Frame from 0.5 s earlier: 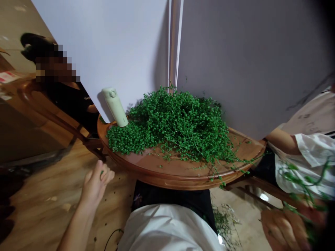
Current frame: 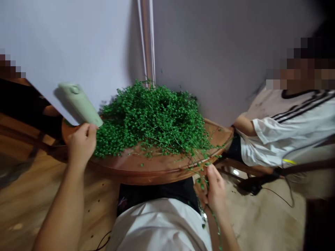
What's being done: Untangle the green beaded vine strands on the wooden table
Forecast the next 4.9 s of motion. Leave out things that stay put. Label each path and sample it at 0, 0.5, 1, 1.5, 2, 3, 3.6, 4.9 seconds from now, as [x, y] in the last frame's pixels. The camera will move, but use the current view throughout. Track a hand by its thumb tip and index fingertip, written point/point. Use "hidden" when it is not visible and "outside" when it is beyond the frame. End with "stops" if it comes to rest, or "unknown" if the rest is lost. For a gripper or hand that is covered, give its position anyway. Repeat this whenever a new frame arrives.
green beaded vine strand: [203, 187] [197, 193] [175, 189] [178, 196] [206, 174] [186, 178] [171, 180] [166, 187]
right hand: [207, 166]/[204, 175] [198, 166]/[196, 178] [174, 182]/[174, 192] [175, 182]/[180, 193] [209, 180]/[211, 191] [188, 177]/[192, 189] [176, 185]/[179, 197] [170, 192]/[175, 202]

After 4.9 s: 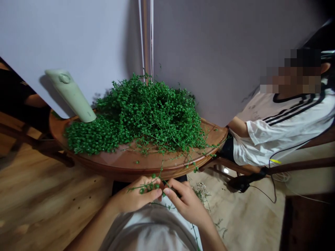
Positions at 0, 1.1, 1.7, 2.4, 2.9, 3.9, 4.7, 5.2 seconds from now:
green beaded vine strand: [160, 184] [160, 219] [206, 173] [177, 199] [164, 209] [176, 189] [171, 177] [172, 174]
left hand: [162, 188]/[159, 195] [148, 214]/[127, 221] [106, 142]/[104, 147] [173, 194]/[169, 185] [158, 203]/[153, 212] [114, 131]/[118, 122] [163, 196]/[171, 205] [142, 179]/[147, 185]
right hand: [164, 190]/[169, 199] [172, 218]/[182, 230] [206, 175]/[214, 191] [169, 186]/[175, 199] [165, 216]/[181, 221] [187, 189]/[202, 202] [196, 173]/[184, 155] [197, 173]/[188, 160]

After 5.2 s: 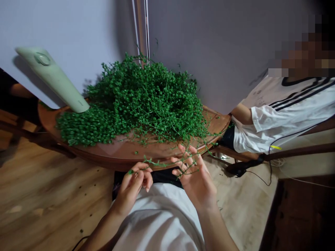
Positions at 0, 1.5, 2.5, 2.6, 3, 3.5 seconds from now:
green beaded vine strand: [173, 164] [302, 176] [204, 193] hidden hidden hidden
left hand: [142, 170]/[147, 175] [146, 190]/[145, 202] [144, 187]/[144, 192] stops
right hand: [200, 163]/[190, 149] outside/[292, 166] [214, 178]/[213, 178] [218, 178]/[216, 178] [220, 174]/[223, 173] [179, 180]/[181, 181]

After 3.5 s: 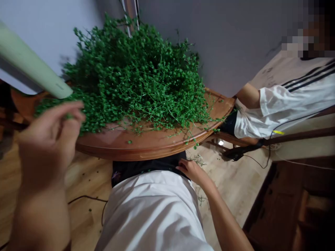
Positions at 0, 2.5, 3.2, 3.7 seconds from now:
right hand: [178, 167]/[179, 168] [129, 148]/[128, 149] [125, 168]/[126, 159] [150, 114]/[149, 113]

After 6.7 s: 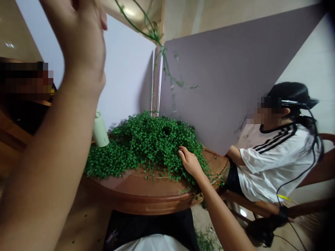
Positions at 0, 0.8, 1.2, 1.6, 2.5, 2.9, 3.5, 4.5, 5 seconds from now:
green beaded vine strand: [156, 40] [174, 98] [174, 104] [186, 107] hidden hidden hidden hidden hidden
green beaded vine strand: hidden hidden hidden hidden hidden hidden hidden [162, 114] [193, 75]
left hand: outside/[99, 11] [150, 79]/[153, 90] [151, 86]/[152, 93] [144, 85]/[152, 95] [137, 118]/[139, 121] unknown
right hand: [180, 152]/[178, 148] [186, 144]/[184, 132] [182, 141]/[175, 134] [212, 145]/[203, 151] [214, 213]/[220, 206] [144, 242]/[141, 243] [146, 237]/[145, 240] [165, 113]/[165, 114] [186, 51]/[193, 55]

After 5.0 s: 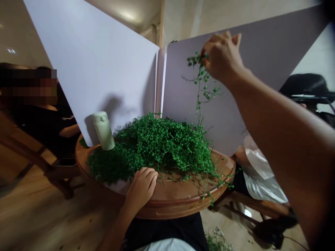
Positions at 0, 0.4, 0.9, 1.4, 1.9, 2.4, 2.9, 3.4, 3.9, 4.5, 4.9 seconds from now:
green beaded vine strand: [202, 77] [194, 115] [184, 167] [188, 194] [180, 194] [189, 202] [188, 207] [230, 214] [225, 201] [221, 186] hidden
short green beaded vine sprig: hidden hidden hidden hidden hidden hidden hidden [130, 219] [136, 197] [142, 177] [144, 163]
left hand: [155, 176]/[158, 178] [155, 176]/[158, 177] [155, 176]/[158, 176] [162, 191]/[176, 199] [158, 190]/[158, 202] [155, 199]/[154, 216] [153, 200]/[143, 216] [137, 207]/[123, 214] unknown

